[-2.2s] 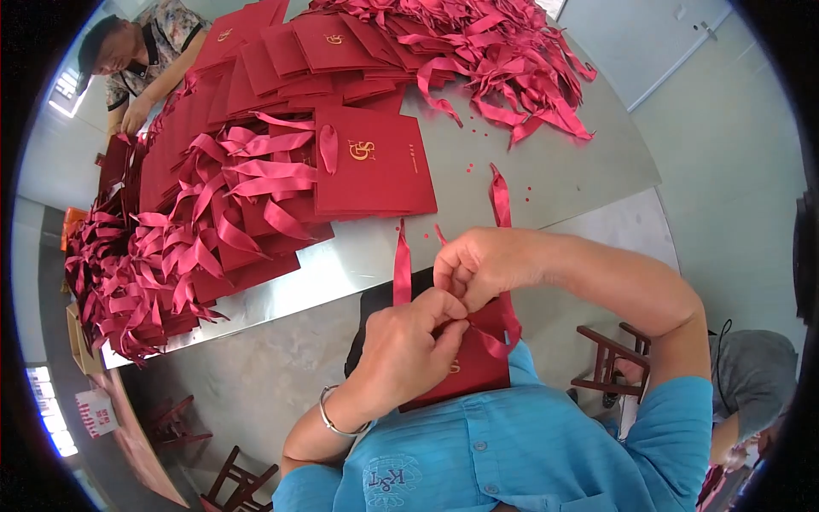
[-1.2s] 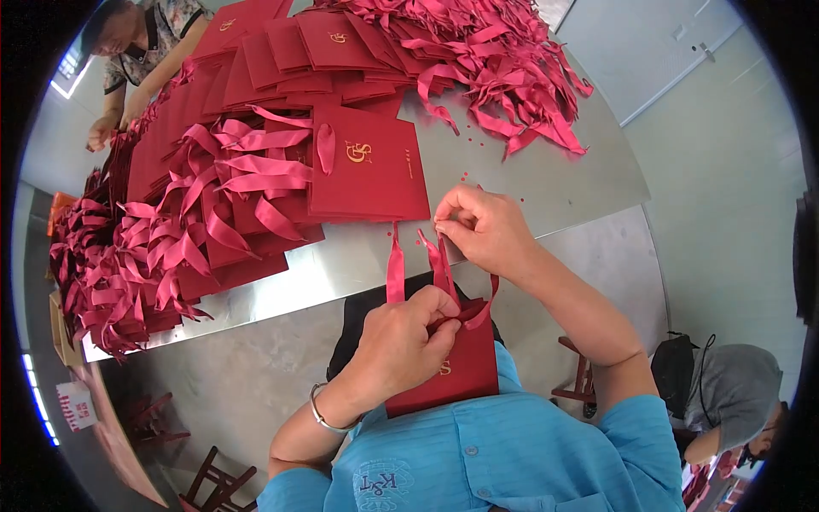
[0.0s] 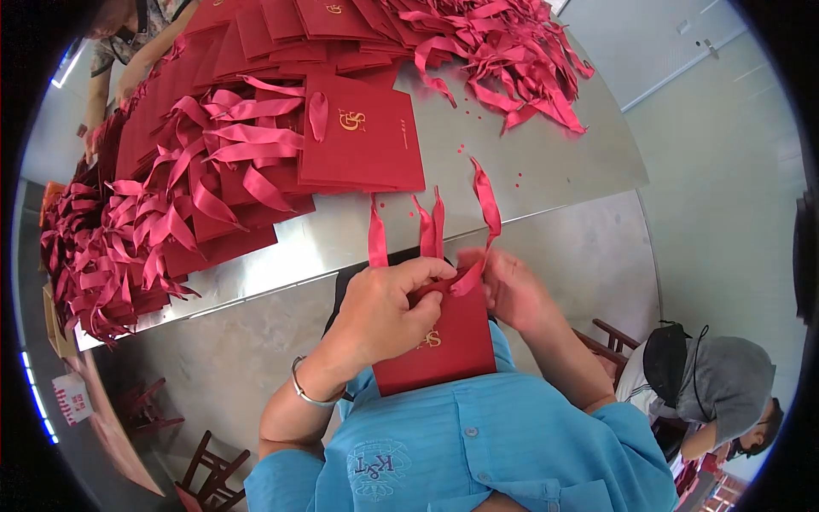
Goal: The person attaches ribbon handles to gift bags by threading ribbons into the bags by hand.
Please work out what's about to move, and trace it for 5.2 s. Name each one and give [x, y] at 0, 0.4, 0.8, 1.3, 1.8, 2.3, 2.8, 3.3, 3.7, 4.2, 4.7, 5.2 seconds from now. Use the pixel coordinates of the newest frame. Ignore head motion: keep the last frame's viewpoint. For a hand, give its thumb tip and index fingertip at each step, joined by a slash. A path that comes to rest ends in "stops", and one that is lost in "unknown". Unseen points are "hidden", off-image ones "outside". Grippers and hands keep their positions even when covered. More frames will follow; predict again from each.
red gift bag with gold logo: [439, 335] [434, 336] [435, 329] [435, 324] [426, 328] [424, 334] [423, 333] [418, 338] [416, 335] stops
pink satin ribbon: [484, 250] [505, 251] [519, 248] [507, 258] [437, 270] [427, 278] [427, 275] [416, 279] [416, 277] [410, 279] [414, 277] [401, 290]
left hand: [431, 294]/[444, 274] [430, 290]/[432, 284] [429, 275]/[427, 269] [426, 266]/[424, 261] [394, 273]/[406, 245] [376, 299]/[389, 281] [376, 307]/[388, 284] [377, 318]/[382, 293] [378, 321]/[386, 313] [379, 328]/[390, 319] [385, 317]/[386, 311] [388, 309]/[385, 304]
right hand: [493, 254]/[472, 268] [536, 237]/[522, 223] [572, 233]/[549, 200] [574, 252]/[545, 209] [441, 276]/[442, 267] [431, 282]/[430, 271] [435, 278]/[436, 269] [424, 281]/[426, 274] [423, 281]/[427, 272] [417, 282]/[420, 273] [422, 277]/[419, 264] [417, 291]/[408, 284]

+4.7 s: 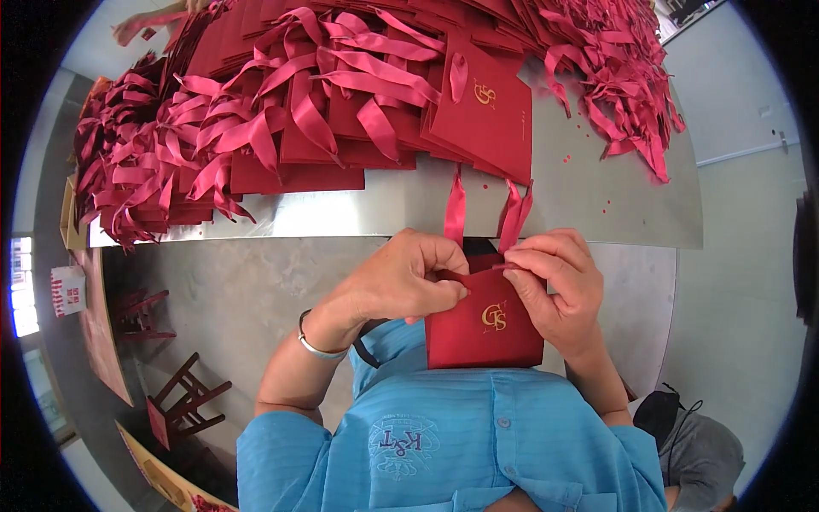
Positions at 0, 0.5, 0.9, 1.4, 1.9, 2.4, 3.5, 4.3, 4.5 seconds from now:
red gift bag with gold logo: [484, 320] [476, 322] [462, 325] [456, 328] [449, 345] [450, 338] [454, 332] [490, 329] [494, 332]
pink satin ribbon: [503, 266] [491, 276] [475, 287] [476, 293] [559, 277] [564, 276] [551, 261] [513, 309] [521, 317]
left hand: [457, 296]/[461, 291] [462, 289]/[460, 283] [450, 286]/[461, 285] [454, 280]/[462, 283] [455, 278]/[461, 284] [454, 277]/[462, 282] [447, 270]/[451, 277] [450, 291]/[462, 284] [446, 295]/[454, 289]
right hand: [509, 268]/[515, 256] [503, 282]/[504, 272] [487, 291]/[489, 287] [491, 297]/[494, 299] [470, 299]/[479, 296] [476, 291]/[487, 297] [470, 288]/[480, 299] [478, 262]/[459, 254] [476, 283]/[450, 266]

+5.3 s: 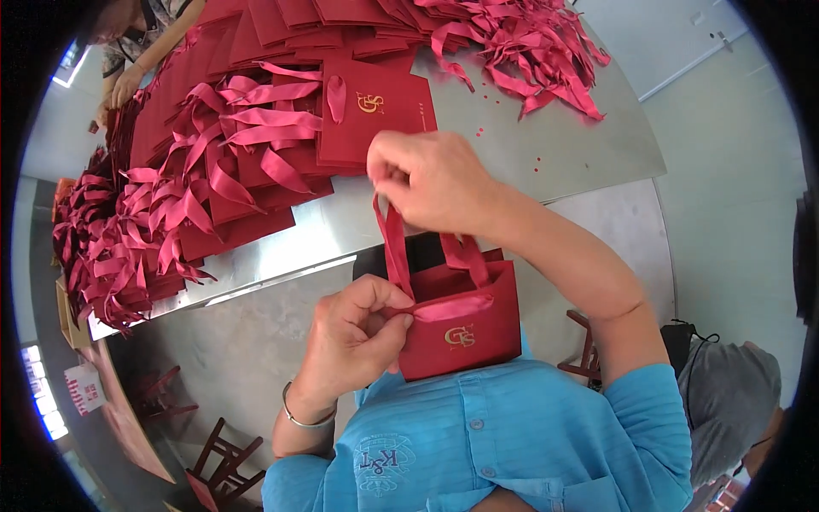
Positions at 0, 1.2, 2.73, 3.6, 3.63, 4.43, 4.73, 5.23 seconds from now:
pink satin ribbon: [450, 307] [438, 285] [455, 288] [454, 278] [454, 279] [460, 289] [464, 294] [448, 280]
left hand: [401, 316]/[403, 309] [411, 319]/[396, 275] [434, 309]/[435, 277] [434, 298]/[428, 264] [435, 299]/[426, 262] [440, 311]/[439, 285] [443, 314]/[445, 296] [427, 306]/[427, 282]
right hand: [385, 180]/[386, 172] [479, 245]/[453, 247] [454, 222]/[450, 218] [436, 187]/[455, 186] [433, 209]/[455, 208] [403, 236]/[414, 211] [405, 213]/[412, 182] [451, 174]/[446, 155]

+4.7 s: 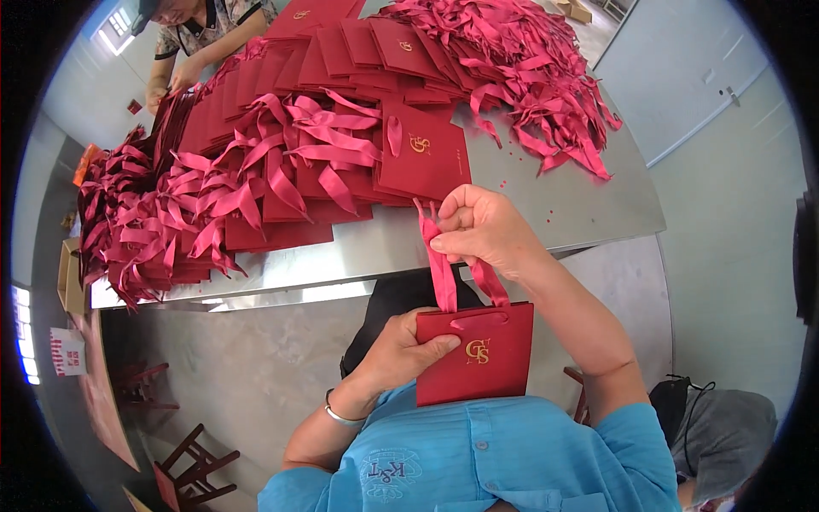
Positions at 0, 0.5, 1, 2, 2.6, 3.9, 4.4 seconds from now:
red gift bag with gold logo: [475, 355] [468, 343] [465, 304] [465, 305] [469, 307] [460, 302] [456, 303]
pink satin ribbon: [477, 320] [465, 307] [469, 299] [482, 321] [489, 326] [486, 309] [480, 314]
left hand: [456, 338]/[459, 324] [442, 330]/[444, 309] [440, 321]/[441, 294] [442, 339]/[454, 322] [446, 349]/[457, 334] unknown
right hand: [435, 242]/[445, 217] [479, 214]/[476, 198] [498, 314]/[502, 291] [520, 372]/[506, 323] [569, 393]/[563, 369] [503, 319]/[519, 318] [506, 318]/[516, 317]

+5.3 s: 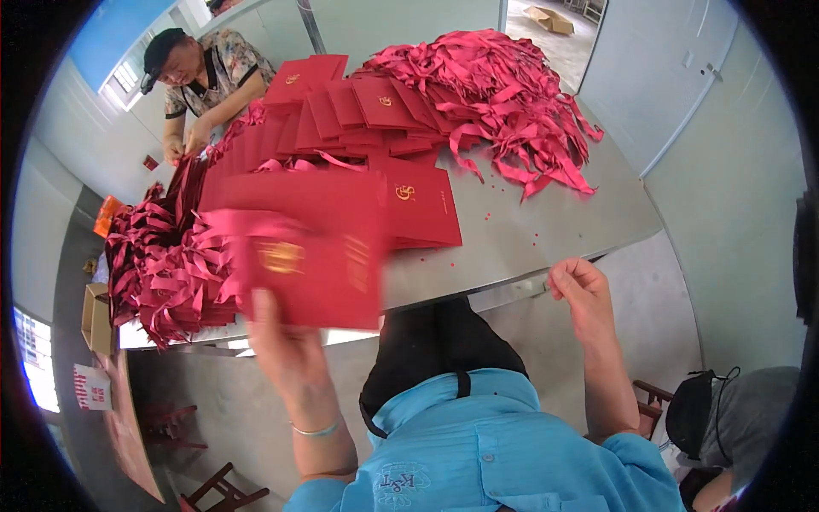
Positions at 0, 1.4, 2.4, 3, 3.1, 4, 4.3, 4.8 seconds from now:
red gift bag with gold logo: [307, 250] [406, 188] [394, 187] [367, 188] [369, 186] [365, 195] stops
pink satin ribbon: [243, 250] [369, 180] [331, 172] stops
red gift bag with gold logo: hidden hidden hidden hidden hidden [379, 92] [390, 76] [428, 64]
left hand: [268, 296]/[271, 271] [272, 218]/[259, 199] [421, 249]/[424, 217] [393, 252]/[395, 220] [408, 251]/[405, 218] [469, 231]/[460, 215] [468, 231]/[464, 214] [464, 196]/[450, 168]
right hand: [553, 272]/[552, 277] [454, 215]/[463, 201] [430, 204]/[442, 181] [397, 214]/[405, 192] [407, 213]/[412, 192] [399, 116]/[399, 102] [403, 76]/[412, 75] [473, 53]/[472, 63]

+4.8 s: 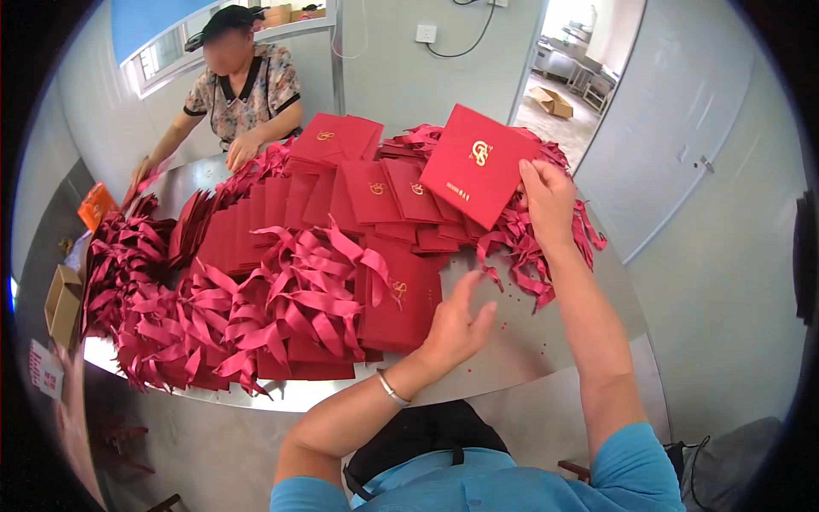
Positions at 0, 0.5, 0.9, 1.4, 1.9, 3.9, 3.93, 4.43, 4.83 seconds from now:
red gift bag with gold logo: [477, 165] [506, 261] [506, 283] [501, 281] [510, 282] [491, 367] stops
pink satin ribbon: [484, 250] [484, 250] [484, 250] [484, 250] [484, 250] [484, 250] [484, 250] [568, 179] [558, 303]
left hand: [491, 306]/[480, 276] [468, 283]/[479, 275] [467, 293]/[484, 288] [468, 295]/[485, 292] [464, 289]/[484, 293] [491, 331]/[479, 326] stops
right hand: [524, 165]/[519, 173] [560, 276]/[556, 258] [542, 306]/[554, 271] [535, 277]/[545, 254] [544, 278]/[543, 260] [512, 283]/[502, 274] [510, 283]/[498, 275] [599, 138]/[588, 133] [557, 255]/[556, 253]

